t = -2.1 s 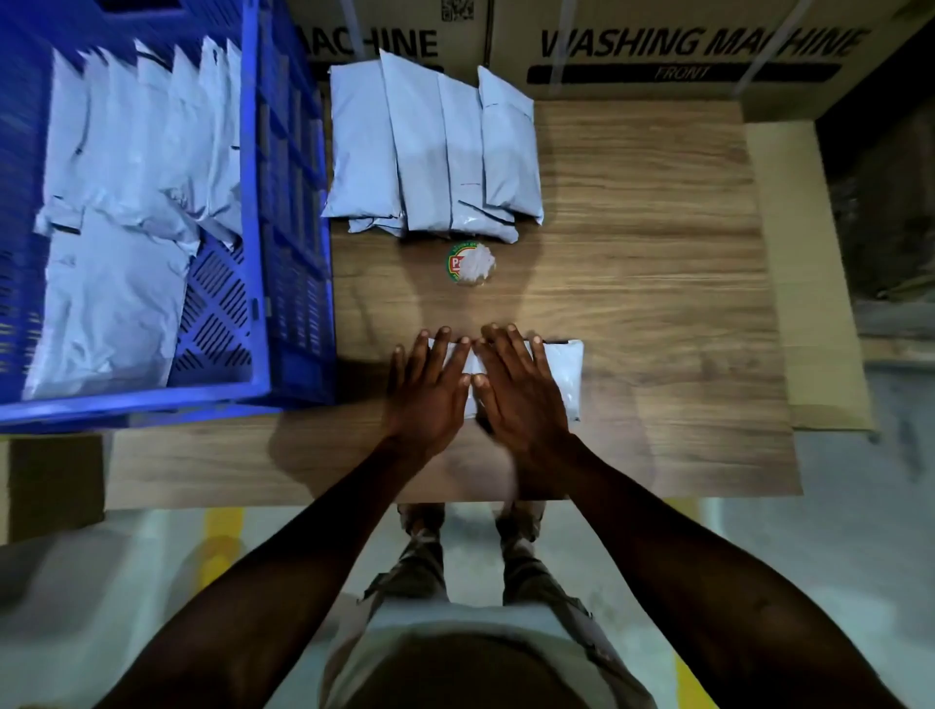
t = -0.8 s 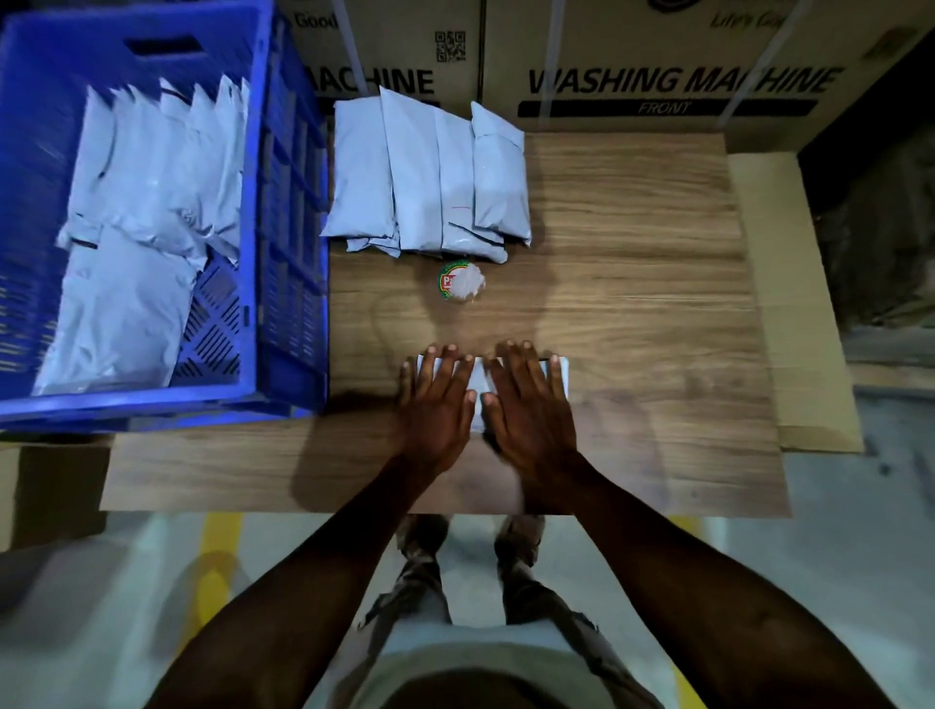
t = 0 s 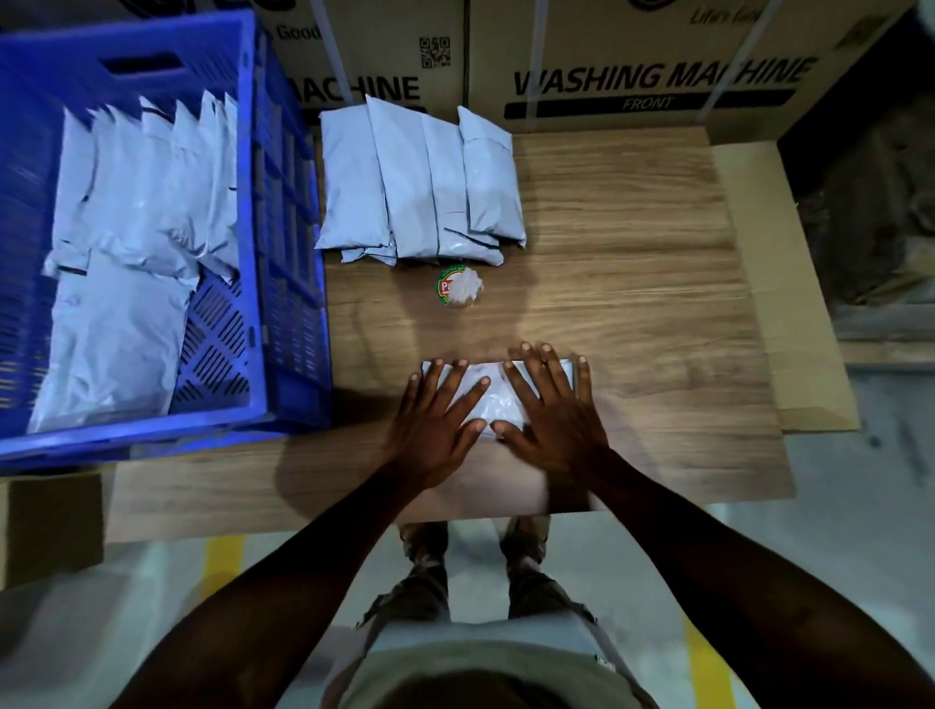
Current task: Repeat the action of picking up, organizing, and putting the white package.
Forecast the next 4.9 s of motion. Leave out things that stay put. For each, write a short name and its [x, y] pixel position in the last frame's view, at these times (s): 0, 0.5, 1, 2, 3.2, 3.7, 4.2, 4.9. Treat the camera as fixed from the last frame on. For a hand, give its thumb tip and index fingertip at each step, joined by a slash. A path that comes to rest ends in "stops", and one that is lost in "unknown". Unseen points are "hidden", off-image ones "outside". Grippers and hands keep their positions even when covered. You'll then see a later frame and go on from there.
white plastic mailer package: [497, 398] [510, 395] [405, 333] [143, 292] [152, 349] [133, 348] [122, 354] [140, 353]
left hand: [478, 420]/[478, 378] [490, 427]/[491, 379] [351, 363]/[372, 293] [109, 275]/[159, 247] [153, 324]/[202, 326] [140, 328]/[179, 328] [129, 335]/[171, 335] [118, 291]/[179, 295]
right hand: [498, 421]/[515, 363] [511, 423]/[536, 362] [387, 377]/[442, 303] [80, 308]/[192, 289] [149, 352]/[159, 369] [160, 345]/[148, 340] [134, 340]/[119, 352] [167, 327]/[224, 343]

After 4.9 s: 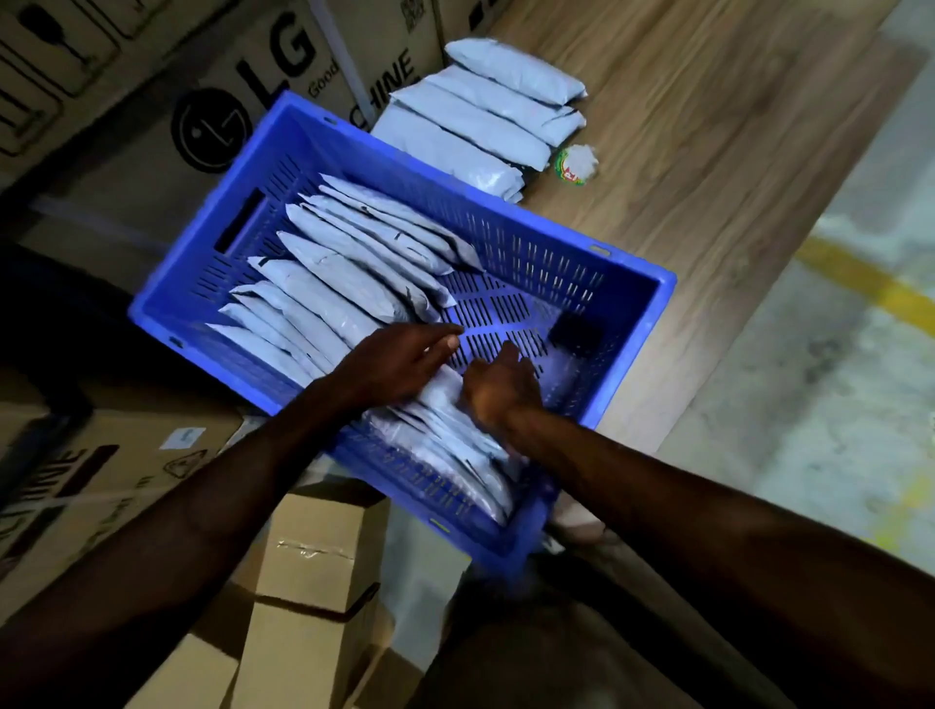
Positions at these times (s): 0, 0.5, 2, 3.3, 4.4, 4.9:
white plastic mailer package: [517, 70] [517, 70] [524, 62] [675, 188] [669, 198] [683, 185]
left hand: [455, 339]/[459, 329] [574, 249]/[552, 210] [513, 75]/[506, 41] [700, 202]/[645, 196] [656, 223]/[619, 215] [682, 192]/[643, 181]
right hand: [475, 357]/[505, 341] [633, 229]/[641, 174] [532, 78]/[527, 59] [717, 175]/[674, 174] [666, 209]/[633, 193] [698, 164]/[664, 142]

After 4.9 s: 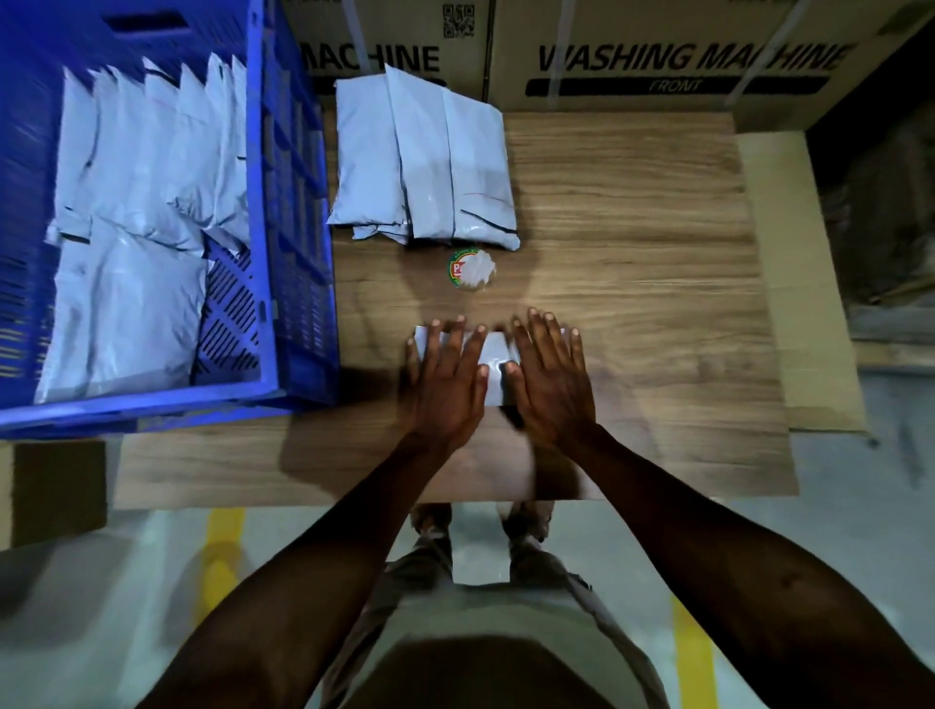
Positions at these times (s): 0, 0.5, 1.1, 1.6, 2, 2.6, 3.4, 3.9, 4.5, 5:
white plastic mailer package: [494, 365] [494, 365] [494, 364] [491, 366] [489, 363] [476, 370] [535, 351] [391, 272] [38, 239] [140, 276]
left hand: [479, 367]/[475, 330] [499, 366]/[495, 331] [502, 363]/[501, 330] [454, 363]/[449, 330] [453, 365]/[449, 330] [459, 380]/[456, 336] [504, 370]/[513, 311] [349, 287]/[375, 209] [24, 225]/[82, 168] [136, 259]/[193, 232]
right hand: [516, 363]/[522, 323] [520, 369]/[528, 333] [522, 365]/[526, 332] [473, 365]/[474, 327] [472, 363]/[476, 328] [479, 387]/[494, 338] [528, 381]/[565, 325] [378, 311]/[444, 252] [34, 268]/[149, 248] [135, 283]/[227, 277]

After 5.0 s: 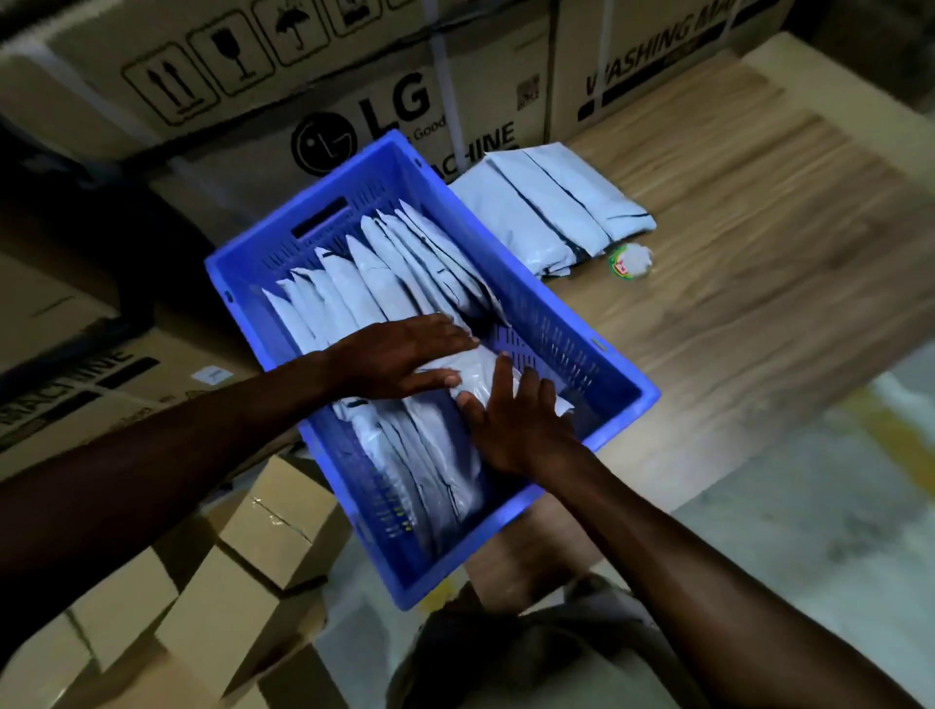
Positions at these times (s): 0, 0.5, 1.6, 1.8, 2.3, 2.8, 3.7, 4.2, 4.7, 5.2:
white plastic mailer package: [482, 377] [479, 416] [463, 432] [461, 434] [464, 429] [457, 421] stops
left hand: [454, 374]/[468, 335] [465, 410]/[482, 390] [440, 411]/[459, 407] [443, 419]/[469, 410] [457, 406]/[472, 398] [467, 377]/[481, 367] [738, 293]/[707, 262] [652, 204]/[631, 187] [601, 163]/[592, 147] [599, 171]/[592, 161]
right hand: [466, 392]/[506, 357] [480, 417]/[507, 410] [505, 403]/[506, 400] [497, 406]/[487, 416] [474, 414]/[465, 434] [470, 379]/[497, 371] [778, 281]/[780, 238] [700, 231]/[698, 204] [609, 198]/[623, 174] [595, 208]/[603, 190]

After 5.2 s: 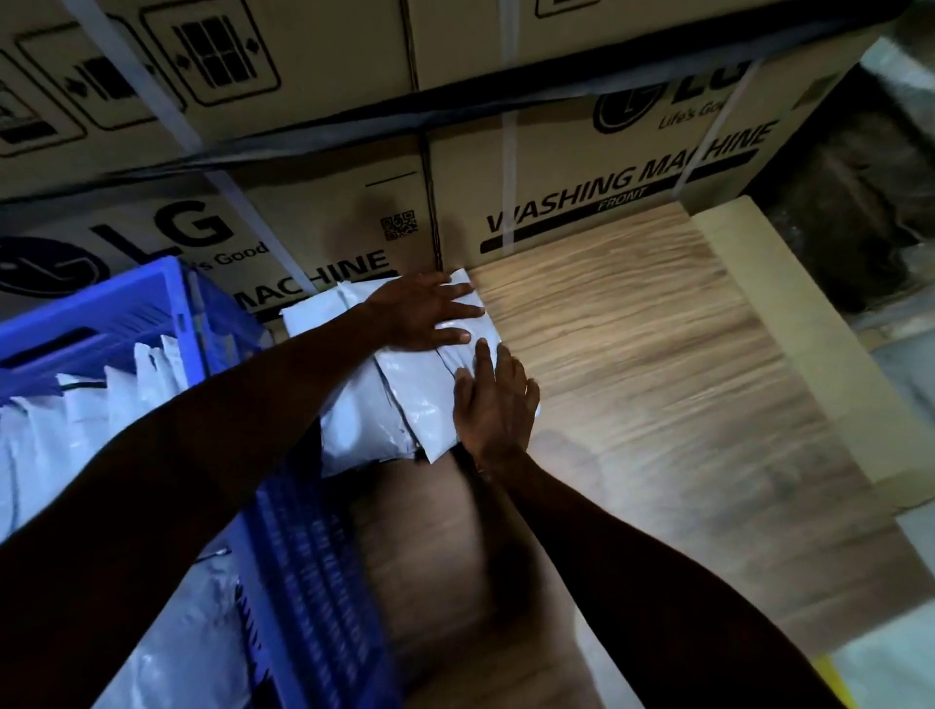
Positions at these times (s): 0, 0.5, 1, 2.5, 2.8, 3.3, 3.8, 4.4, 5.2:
white mailer package with black stripe: [479, 344] [544, 381] [582, 568] [574, 577] [578, 595] [574, 580] [575, 577] [579, 582] [578, 592]
left hand: [472, 338]/[481, 308] [547, 394]/[524, 368] [579, 602]/[541, 566] [527, 615]/[503, 563] [569, 599]/[546, 549] [584, 580]/[561, 535] [586, 577]/[564, 531] [544, 607]/[523, 559] [569, 607]/[542, 553]
right hand: [464, 376]/[485, 349] [581, 414]/[575, 383] [618, 580]/[587, 553] [547, 607]/[527, 552] [602, 587]/[588, 527] [608, 572]/[595, 516] [607, 569]/[593, 515] [563, 596]/[547, 543] [603, 588]/[594, 529]

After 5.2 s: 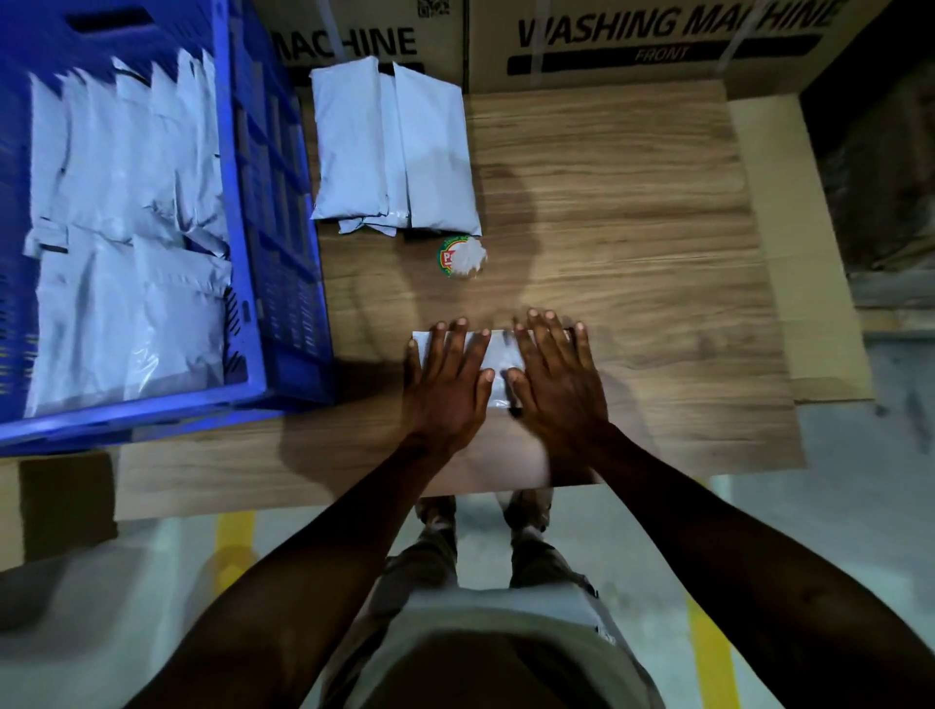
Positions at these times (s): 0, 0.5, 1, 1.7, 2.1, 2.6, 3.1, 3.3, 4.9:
white mailer package with black stripe: [497, 368] [503, 377] [523, 354] [121, 273] [67, 245] [174, 274] [203, 303] [215, 309] [200, 322]
left hand: [484, 372]/[478, 334] [494, 405]/[471, 352] [511, 386]/[494, 320] [56, 286]/[72, 190] [3, 231]/[62, 170] [146, 257]/[196, 224] [187, 282]/[228, 265] [203, 293]/[247, 281] [180, 312]/[226, 310]
right hand: [517, 367]/[526, 323] [520, 404]/[528, 346] [541, 384]/[559, 328] [112, 323]/[201, 266] [43, 281]/[142, 254] [147, 300]/[226, 285] [176, 324]/[239, 320] [191, 325]/[249, 328] [186, 321]/[193, 347]

